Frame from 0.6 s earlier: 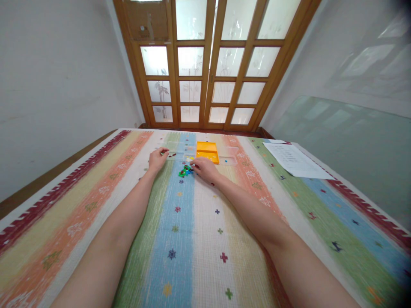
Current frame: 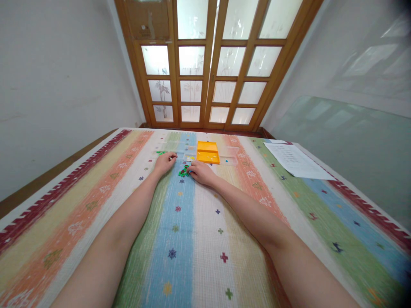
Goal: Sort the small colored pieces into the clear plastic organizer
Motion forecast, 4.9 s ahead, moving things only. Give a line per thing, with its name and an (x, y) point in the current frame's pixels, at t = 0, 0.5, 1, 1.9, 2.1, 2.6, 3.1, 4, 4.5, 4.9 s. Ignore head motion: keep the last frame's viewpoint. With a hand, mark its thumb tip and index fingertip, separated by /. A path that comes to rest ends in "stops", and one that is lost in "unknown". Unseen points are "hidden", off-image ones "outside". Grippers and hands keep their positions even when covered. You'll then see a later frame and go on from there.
small white piece: hidden (189, 171) (201, 158) (216, 152) (217, 152) hidden hidden hidden hidden hidden
left hand: (176, 159)/(178, 158) (177, 160)/(179, 159) (180, 162)/(182, 161) (184, 164)/(186, 164) (184, 164)/(186, 165) (186, 166)/(188, 166) (188, 171)/(189, 171) (190, 167)/(191, 167) stops
right hand: (191, 173)/(186, 174) (191, 174)/(189, 174) (201, 159)/(200, 159) (216, 151)/(216, 151) (217, 152)/(217, 152) (216, 152)/(216, 152) (214, 153)/(213, 154) (198, 163)/(198, 163) (195, 167)/(194, 166) (199, 163)/(197, 162)

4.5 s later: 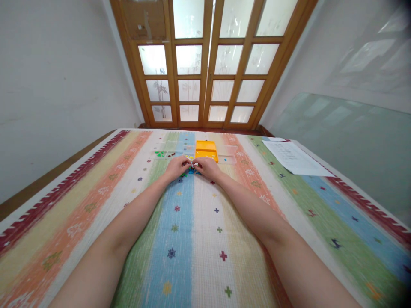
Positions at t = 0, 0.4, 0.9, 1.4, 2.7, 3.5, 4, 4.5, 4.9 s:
small white piece: (194, 163) (197, 161) (211, 152) (213, 151) hidden hidden hidden hidden hidden
small green piece: hidden hidden hidden hidden (185, 167) (156, 152) (153, 151) hidden hidden
left hand: (191, 165)/(192, 165) (189, 164)/(189, 164) (186, 165)/(187, 166) (185, 165)/(188, 164) (186, 166)/(187, 167) (156, 152)/(156, 149) (153, 151)/(153, 151) (159, 152)/(160, 151) (179, 166)/(182, 165)
right hand: (193, 166)/(192, 165) (197, 162)/(196, 162) (211, 152)/(211, 152) (214, 151)/(214, 151) (211, 153)/(210, 153) (210, 154)/(209, 154) stops

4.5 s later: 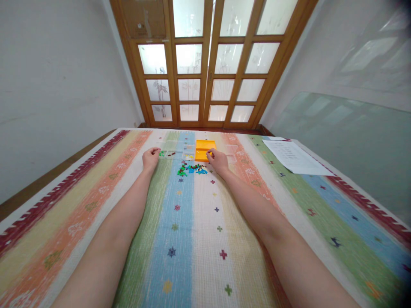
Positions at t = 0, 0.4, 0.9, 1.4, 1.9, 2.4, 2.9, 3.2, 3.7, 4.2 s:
small blue piece: hidden hidden hidden hidden hidden (191, 171) (192, 170) (204, 155) (221, 152) (220, 151)
left hand: (160, 151)/(160, 150) (180, 165)/(183, 165) (179, 167)/(182, 167) (179, 170)/(181, 170) (181, 169)/(181, 169) (185, 168)/(185, 169) (181, 164)/(184, 164) stops
right hand: (209, 154)/(208, 154) (209, 154)/(208, 154) (208, 154)/(207, 154) (205, 157)/(204, 157) (191, 173)/(189, 171) (191, 174)/(189, 172) (191, 172)/(190, 172) (204, 157)/(204, 157) (223, 152)/(222, 153) (219, 152)/(219, 153)

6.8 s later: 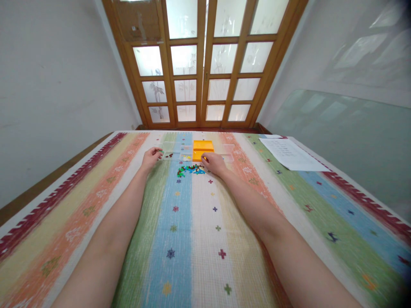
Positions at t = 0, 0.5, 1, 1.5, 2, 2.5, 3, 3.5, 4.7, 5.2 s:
small dark brown piece: hidden hidden hidden (181, 164) (168, 153) (165, 154) hidden hidden hidden hidden
left hand: (162, 154)/(163, 151) (169, 159)/(169, 159) (177, 176)/(179, 174) (180, 168)/(181, 166) (167, 154)/(168, 151) (165, 155)/(165, 153) (169, 157)/(170, 151) (179, 164)/(183, 162) (181, 167)/(183, 168) (181, 167)/(183, 167)
right hand: (204, 159)/(203, 160) (203, 159)/(203, 161) (203, 159)/(202, 160) (203, 159)/(202, 160) (203, 160)/(202, 161) (202, 160)/(202, 161) (202, 161)/(201, 162) (196, 165)/(195, 165) (200, 167)/(197, 168) (200, 172)/(198, 172)

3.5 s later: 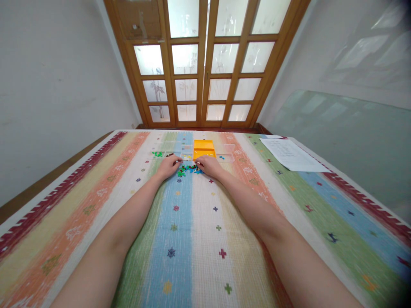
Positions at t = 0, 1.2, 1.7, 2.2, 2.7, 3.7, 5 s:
small blue piece: hidden hidden (198, 169) (198, 165) (207, 150) hidden hidden
small green piece: hidden hidden hidden hidden hidden (179, 164) (170, 158)
left hand: (180, 163)/(183, 162) (182, 167)/(183, 167) (182, 166)/(183, 167) (182, 167)/(184, 168) (182, 167)/(184, 168) (180, 164)/(181, 165) (171, 160)/(172, 159)
right hand: (197, 164)/(196, 164) (201, 167)/(198, 167) (200, 172)/(199, 172) (200, 168)/(198, 168) (209, 153)/(205, 152) (206, 156)/(202, 156) (204, 159)/(200, 159)

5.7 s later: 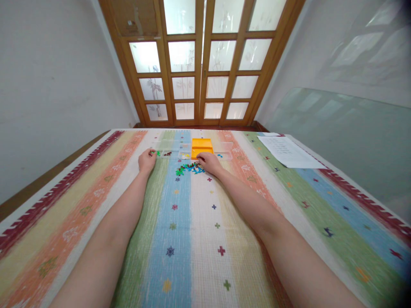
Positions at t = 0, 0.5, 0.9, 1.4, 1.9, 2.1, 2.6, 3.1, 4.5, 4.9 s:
small green piece: hidden hidden hidden (176, 168) (176, 164) (172, 160) (171, 162) (172, 162) (160, 151) (150, 152)
left hand: (156, 154)/(156, 152) (167, 158)/(168, 158) (176, 167)/(178, 167) (175, 172)/(179, 171) (177, 169)/(177, 167) (174, 163)/(173, 162) (170, 165)/(173, 164) (172, 167)/(174, 165) (162, 152)/(162, 154) (151, 148)/(150, 151)

